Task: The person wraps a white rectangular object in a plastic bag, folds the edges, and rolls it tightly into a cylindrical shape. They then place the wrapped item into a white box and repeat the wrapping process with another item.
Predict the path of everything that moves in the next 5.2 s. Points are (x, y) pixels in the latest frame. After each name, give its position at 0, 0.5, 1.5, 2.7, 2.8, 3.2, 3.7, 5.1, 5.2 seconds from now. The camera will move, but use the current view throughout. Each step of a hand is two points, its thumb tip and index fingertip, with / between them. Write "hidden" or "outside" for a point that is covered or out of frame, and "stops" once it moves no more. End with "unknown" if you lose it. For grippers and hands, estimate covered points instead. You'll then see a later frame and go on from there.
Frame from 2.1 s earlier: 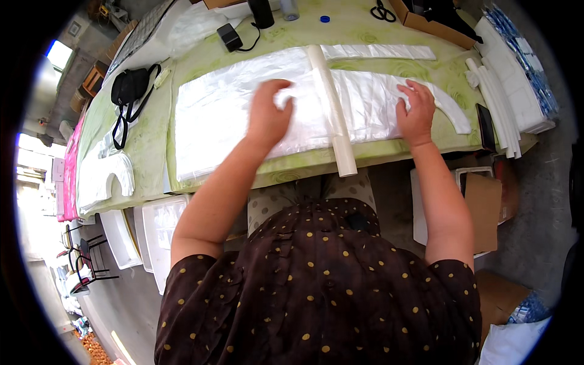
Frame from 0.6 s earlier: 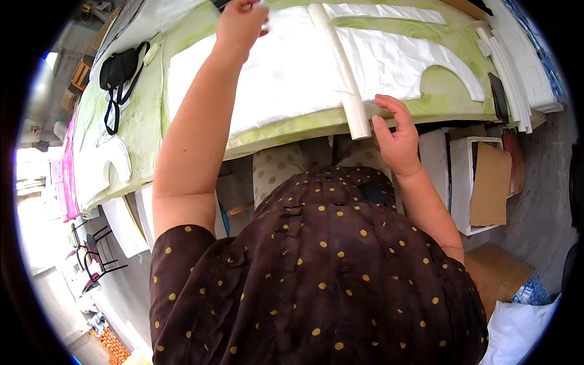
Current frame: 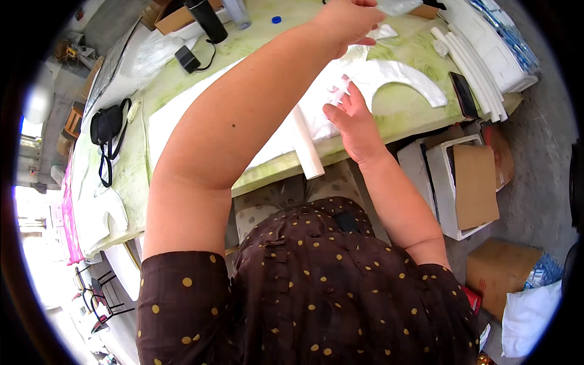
cream plastic rolling tube: (297, 123) (297, 123) (297, 123) (297, 123) (297, 123) (297, 123) (297, 123) (268, 119) (266, 119)
thin white plastic bag: (283, 100) (268, 114) (271, 115) (264, 114) (261, 113) (260, 114) (233, 123) (220, 130) (220, 129)
left hand: (381, 13)/(373, 6) (351, 105)/(348, 88) (350, 110)/(345, 105) (365, 128)/(361, 107) (356, 102)/(346, 82) (233, 82)/(233, 80) (195, 126)/(187, 121) (282, 131)/(277, 112) (278, 134)/(272, 113)
right hand: (327, 106)/(341, 79) (365, 108)/(360, 105) (362, 111)/(357, 112) (396, 58)/(395, 54) (384, 55)/(385, 46) (328, 118)/(323, 88) (324, 151)/(316, 138) (300, 128)/(296, 112) (288, 105)/(284, 88)

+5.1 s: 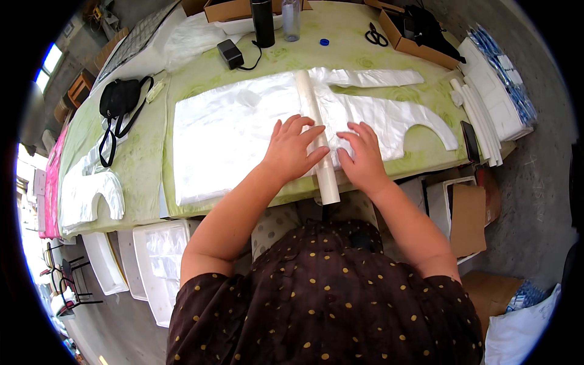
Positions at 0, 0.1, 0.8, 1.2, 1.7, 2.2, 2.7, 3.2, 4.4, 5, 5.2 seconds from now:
cream plastic rolling tube: (317, 135) (315, 135) (311, 138) (305, 138) (299, 137) (297, 139) (283, 143) (269, 145) (214, 149) (211, 151) (204, 152)
thin white plastic bag: (260, 135) (258, 135) (255, 134) (250, 134) (236, 137) (233, 134) (227, 141) (227, 139) (205, 145) stops
left hand: (324, 150)/(320, 131) (320, 151)/(316, 130) (318, 160)/(310, 137) (309, 156)/(304, 132) (292, 156)/(283, 137) (307, 144)/(312, 139) (298, 183)/(298, 156) (265, 173)/(263, 157) (216, 170)/(205, 146) (206, 169)/(213, 153) (206, 162)/(199, 154)
right hand: (341, 150)/(340, 134) (328, 126)/(328, 109) (425, 85)/(438, 84) (363, 106)/(371, 89) (287, 144)/(280, 119) (280, 172)/(272, 164) (329, 209)/(322, 204) (288, 204)/(279, 181) (322, 211)/(319, 204) (322, 210)/(319, 205) unknown

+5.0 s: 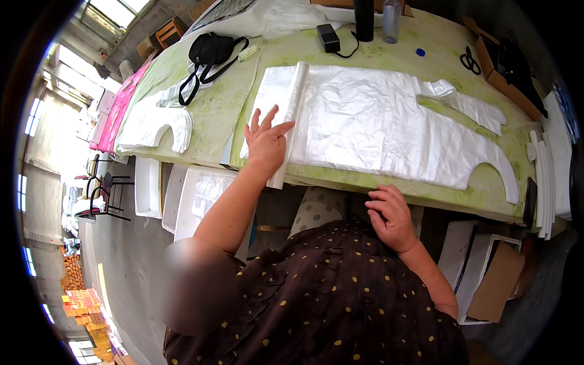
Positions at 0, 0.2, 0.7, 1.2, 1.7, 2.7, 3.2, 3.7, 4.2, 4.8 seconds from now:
cream plastic rolling tube: (289, 120) (283, 119) (264, 118) (240, 120) (314, 124) (339, 137) (339, 145) (361, 138) (356, 151) (352, 162)
thin white plastic bag: (285, 114) (282, 114) (265, 113) (243, 112) (314, 107) (335, 125) (331, 130) (354, 125) (349, 140) (344, 152)
left hand: (279, 135)/(290, 123) (281, 128)/(277, 119) (266, 121)/(260, 100) (250, 121)/(240, 113) (304, 112)/(326, 118) (298, 93)/(309, 93) (286, 79)/(280, 72) (307, 110)/(307, 100) (303, 76)/(296, 67) (283, 74)/(289, 75)

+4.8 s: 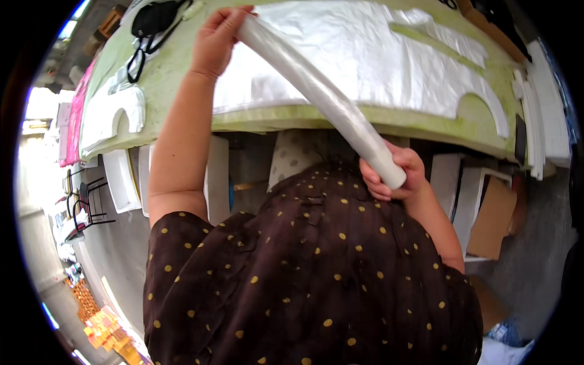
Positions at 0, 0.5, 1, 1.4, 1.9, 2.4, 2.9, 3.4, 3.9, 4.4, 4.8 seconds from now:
cream plastic rolling tube: (327, 94) (330, 96) (320, 84) (321, 89) (337, 91) (329, 90) (340, 93) (336, 91) (341, 98) (346, 86) (343, 106)
thin white plastic bag: (316, 84) (320, 83) (313, 70) (313, 75) (331, 78) (323, 77) (334, 77) (328, 77) (333, 85) (339, 72) (321, 72)
left hand: (233, 15)/(241, 15) (267, 30)/(280, 30) (303, 31)/(301, 27) (296, 26)/(292, 26) (271, 12)/(249, 17) (324, 41)/(310, 39) (282, 19)/(279, 10) (287, 14)/(290, 17) (296, 28)/(293, 30) (292, 6)/(289, 9) (273, 12)/(273, 15)
right hand: (400, 155)/(358, 142) (394, 155)/(355, 135) (339, 152)/(339, 125) (340, 150)/(341, 124) (349, 148)/(345, 133) (341, 145)/(342, 129) (350, 147)/(347, 137) (346, 144)/(350, 123) (352, 144)/(367, 122) (357, 152)/(365, 133) (359, 169)/(366, 146)

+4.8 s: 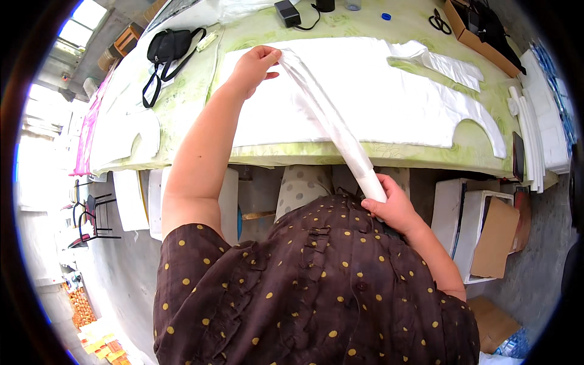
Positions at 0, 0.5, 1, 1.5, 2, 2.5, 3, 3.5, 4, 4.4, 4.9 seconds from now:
cream plastic rolling tube: (345, 141) (346, 143) (365, 159) (397, 218) (424, 175) (360, 95) (373, 93) (367, 102) (391, 175) (413, 95) (414, 98)
thin white plastic bag: (324, 109) (328, 110) (316, 103) (323, 104) (329, 106) (330, 119) (329, 120) (327, 125) (327, 134) (329, 128) (335, 126)
left hand: (279, 51)/(279, 53) (288, 54)/(287, 52) (288, 58)/(282, 56) (297, 57)/(285, 46) (337, 158)/(345, 119) (318, 156)/(346, 139) (315, 157)/(346, 139) (317, 147)/(326, 111) (317, 151)/(336, 119) (317, 156)/(337, 131) (329, 145)/(320, 102)
right hand: (360, 201)/(367, 179) (362, 199)/(366, 179) (390, 223)/(395, 203) (418, 274)/(424, 253) (431, 233)/(442, 208) (406, 129)/(407, 106) (421, 124)/(420, 101) (421, 134)/(418, 110) (450, 190)/(445, 165) (440, 145)/(447, 119) (342, 137)/(344, 126)

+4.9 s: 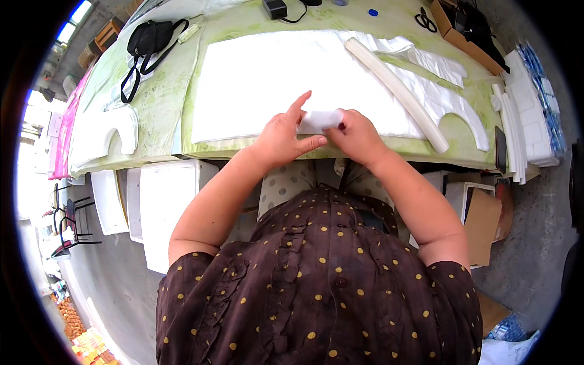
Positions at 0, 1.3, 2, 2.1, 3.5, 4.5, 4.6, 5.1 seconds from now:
thin white plastic bag: (319, 119) (327, 140) (331, 112) (331, 111) (323, 155) (323, 175) (311, 173) (160, 238)
left hand: (313, 138)/(305, 94) (307, 149)/(330, 128) (316, 119)/(310, 98) (317, 119)/(313, 96) (314, 153)/(324, 153) (309, 177)/(307, 174) (297, 176)/(296, 173) (156, 237)/(156, 231)
right hand: (327, 130)/(328, 119) (355, 149)/(347, 130) (340, 115)/(348, 122) (340, 115)/(348, 122) (339, 152)/(335, 130) (333, 160)/(333, 147) (327, 159)/(324, 146) (315, 165)/(308, 157)

